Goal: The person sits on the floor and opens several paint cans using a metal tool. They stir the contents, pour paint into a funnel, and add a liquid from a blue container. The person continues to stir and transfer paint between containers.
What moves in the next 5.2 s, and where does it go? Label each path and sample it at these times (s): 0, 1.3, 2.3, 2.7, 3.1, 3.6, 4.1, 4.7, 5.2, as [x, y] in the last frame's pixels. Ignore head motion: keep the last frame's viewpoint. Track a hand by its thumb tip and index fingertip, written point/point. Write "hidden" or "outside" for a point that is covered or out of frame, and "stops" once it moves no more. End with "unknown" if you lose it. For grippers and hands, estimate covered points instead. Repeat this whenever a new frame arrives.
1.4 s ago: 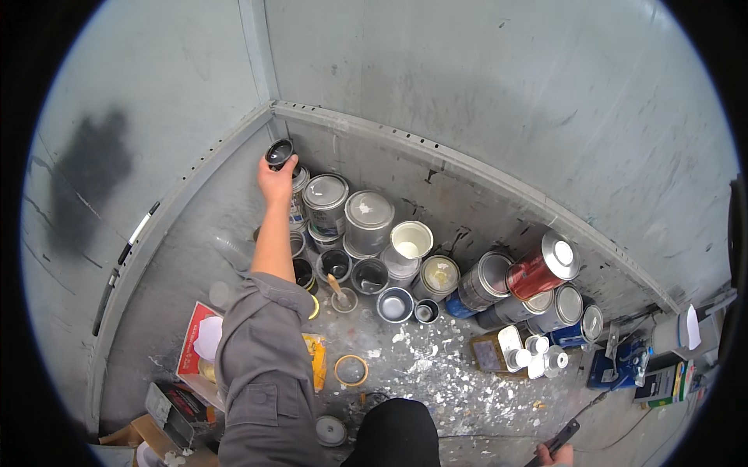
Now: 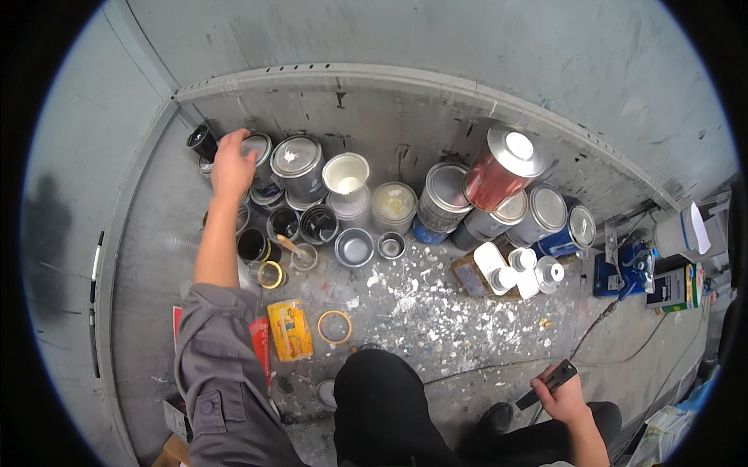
perforated metal stirring stick: [547, 384] [536, 301] [543, 328] [534, 278] [536, 271] [524, 304] [515, 306] [516, 310] [524, 304]
rectangular yellow tin with white cap: [484, 271] [455, 293] [455, 303] [501, 278] [502, 279] [497, 283] stops
rectangular metal tin with white cap: [522, 271] [514, 268] [511, 310] [531, 270] stops
red can with silver top: [503, 169] [503, 169] [503, 169] [503, 169] [503, 169] [504, 166] [547, 198] [587, 202] [586, 197]
left hand: [258, 152]/[246, 136] [471, 336]/[473, 316] [460, 333]/[475, 320] [500, 310]/[524, 287] [497, 301]/[515, 279] [523, 178]/[489, 128] [559, 213]/[553, 169] [599, 218]/[599, 177] [566, 189]/[566, 137]
right hand: [533, 385]/[540, 387] [509, 295]/[529, 281] [517, 338]/[527, 317] [533, 299]/[545, 288] [537, 291]/[548, 282] [496, 301]/[508, 286] [484, 298]/[494, 281] [495, 293]/[493, 280] [494, 297]/[507, 281]

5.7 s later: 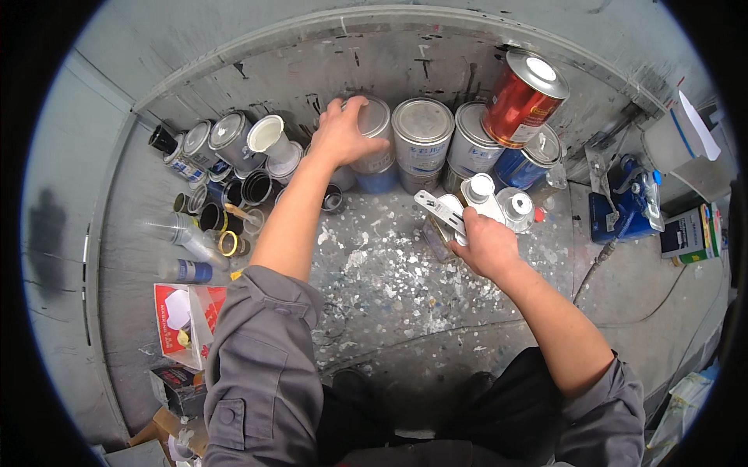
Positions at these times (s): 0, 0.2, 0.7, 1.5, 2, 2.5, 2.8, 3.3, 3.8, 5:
perforated metal stirring stick: [450, 218] [451, 217] [453, 216] [462, 216] [458, 219] [460, 217] [470, 216] [474, 215] [473, 213] [482, 219]
plastic cup with black paint residue: [258, 189] [258, 189] [258, 189] [258, 189] [258, 189] [258, 189] [261, 187] [266, 209] [267, 204] [259, 203]
plastic cup with dark paint: hidden hidden hidden [233, 195] [233, 195] [233, 195] [233, 195] [233, 195] [233, 195] [248, 197]
left hand: [381, 145]/[363, 102] [377, 129]/[351, 90] [377, 134]/[351, 91] [278, 230]/[278, 241] [288, 227]/[290, 240] [296, 218]/[302, 231] [262, 196]/[281, 209] [275, 221]/[290, 231] [274, 215]/[290, 228] [235, 199]/[233, 197]
right hand: [454, 245]/[473, 226] [453, 247]/[475, 227] [457, 244]/[477, 225] [464, 247]/[482, 227] [461, 250]/[479, 231] [463, 250]/[481, 229] [471, 251]/[488, 230] [474, 250]/[492, 228] [475, 249]/[493, 226] [480, 253]/[498, 231]

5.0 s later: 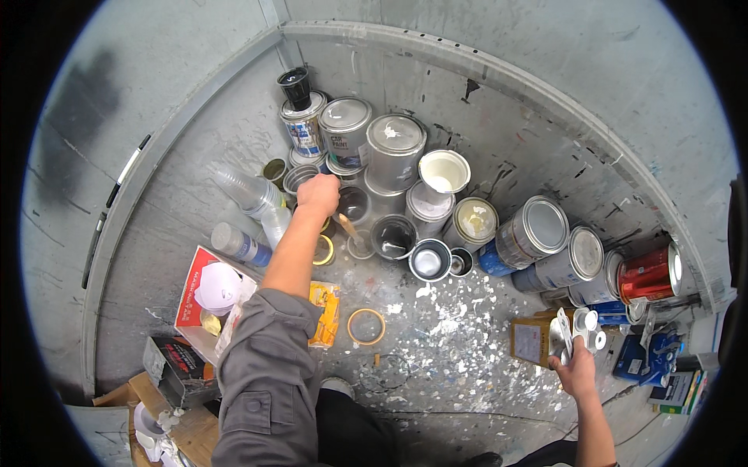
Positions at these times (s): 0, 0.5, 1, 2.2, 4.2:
silver paint can with white-stained top: [395, 147] [395, 147] [395, 147] [392, 153] [507, 330]
white-stained metal can lid: [396, 133] [396, 133] [396, 133] [392, 136] [508, 329]
left hand: [336, 198]/[334, 194] [331, 205]/[330, 199] [403, 158]/[394, 167] [401, 151]/[378, 128] [378, 171]/[381, 159]

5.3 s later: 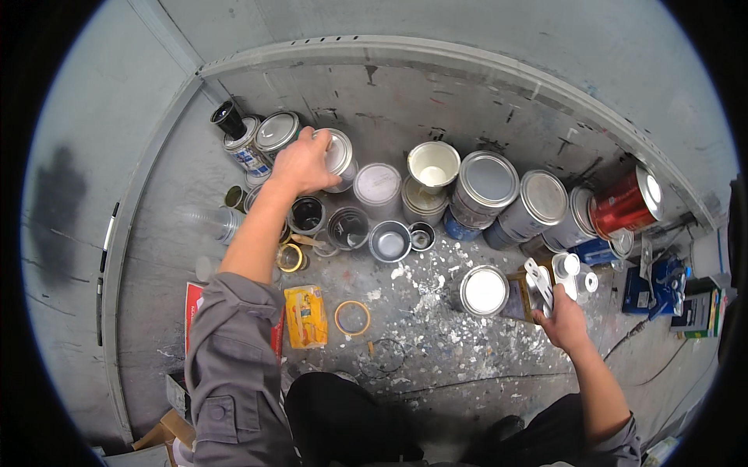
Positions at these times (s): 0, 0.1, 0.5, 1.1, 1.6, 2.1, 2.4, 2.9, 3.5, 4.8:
perforated metal stirring stick: [541, 287] [536, 284] [532, 278] [561, 317] [542, 366] [528, 373] [530, 375] [528, 367] [532, 365] [510, 362]
silver paint can with white-stained top: [483, 291] [483, 291] [483, 291] [483, 291] [494, 333] [497, 336] [498, 337] [494, 337] [495, 341] [489, 302]
silver paint can: [333, 160] [330, 159] [340, 174] [446, 340] [454, 342] stops
round metal can lid: [331, 152] [327, 152] [329, 169] [449, 343] [456, 344] stops
white-stained metal can lid: [484, 291] [484, 291] [484, 291] [484, 291] [496, 333] [500, 336] [501, 337] [498, 338] [502, 333] [492, 301]
left hand: [331, 179]/[324, 145] [328, 180]/[322, 143] [316, 205]/[313, 148] [432, 339]/[446, 302] [483, 356]/[508, 314] [487, 359]/[512, 321] [485, 360]/[513, 322] [485, 359]/[509, 325] [486, 354]/[493, 321] [471, 325]/[475, 281]
right hand: [535, 315]/[554, 298] [534, 314]/[553, 297] [527, 308]/[548, 290] [553, 326]/[549, 320] [530, 365]/[530, 375] [515, 369]/[517, 380] [516, 370]/[520, 382] [519, 369]/[524, 368] [517, 367]/[520, 367] [501, 368]/[500, 369]

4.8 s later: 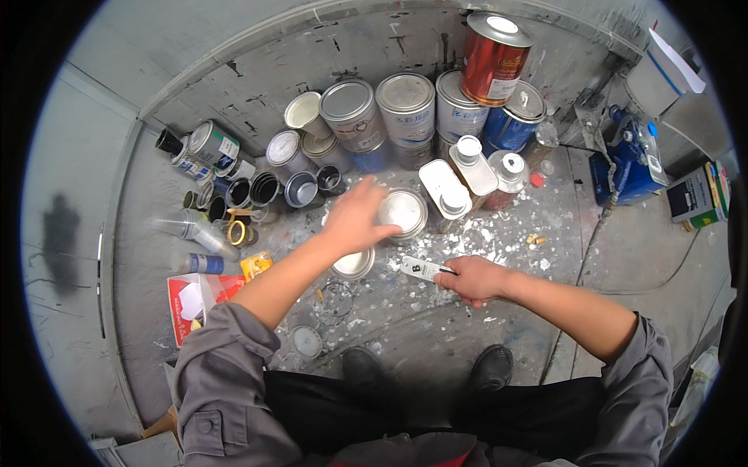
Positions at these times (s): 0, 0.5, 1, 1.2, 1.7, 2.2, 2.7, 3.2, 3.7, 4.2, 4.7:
perforated metal stirring stick: [450, 276] [443, 287] [447, 288] [486, 279] [446, 281] [472, 257] [410, 259] [398, 260] [416, 236] [414, 255] [419, 272]
silver paint can: [352, 259] [372, 275] [383, 282] stops
round metal can lid: [351, 259] [372, 274] [386, 282] [383, 280] [359, 278] [323, 289] [323, 274] stops
left hand: [394, 244]/[383, 200] [381, 301]/[372, 245] [391, 313]/[384, 255] [391, 312]/[384, 255] [374, 305]/[366, 249] [301, 272]/[329, 276] [336, 323]/[341, 323] [401, 402]/[407, 394] [342, 372]/[344, 361] [200, 277]/[200, 276] [168, 209]/[160, 204]
right hand: [437, 283]/[446, 287] [434, 293]/[434, 294] [432, 296]/[439, 297] [432, 292]/[442, 285] [437, 289]/[446, 286] [457, 248]/[462, 256] [420, 264]/[400, 250] [393, 269]/[380, 267] [405, 256]/[401, 250] [405, 271]/[400, 264] [401, 279]/[395, 271]

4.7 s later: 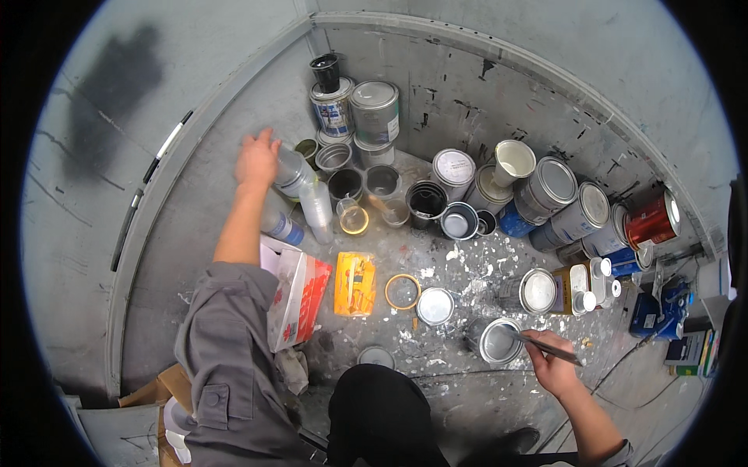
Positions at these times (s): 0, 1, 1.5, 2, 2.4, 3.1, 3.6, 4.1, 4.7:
perforated metal stirring stick: [546, 347] [541, 333] [541, 320] [534, 327] [542, 317] [541, 325] [535, 336] [549, 326] [528, 348]
silver paint can: [498, 341] [498, 341] [498, 341] [498, 341] [498, 341] [498, 341] [491, 337] [498, 319] [487, 345]
clear plastic cup: [259, 149] [340, 287] outside [497, 439] [505, 389] [533, 362] [535, 364] stops
left hand: [277, 142]/[267, 130] [293, 270]/[324, 257] [422, 456]/[450, 444] [459, 446]/[484, 424] [486, 398]/[496, 369] [511, 364]/[519, 341] [469, 352]/[457, 336] [468, 315]/[453, 307] [456, 328]/[452, 323]
right hand: [527, 347]/[525, 339] [525, 337]/[524, 329] [520, 336]/[518, 330] [519, 336]/[517, 329] [517, 336]/[515, 327] [524, 334]/[522, 323] [516, 343]/[513, 335] [530, 328]/[527, 318] [514, 350]/[510, 340]

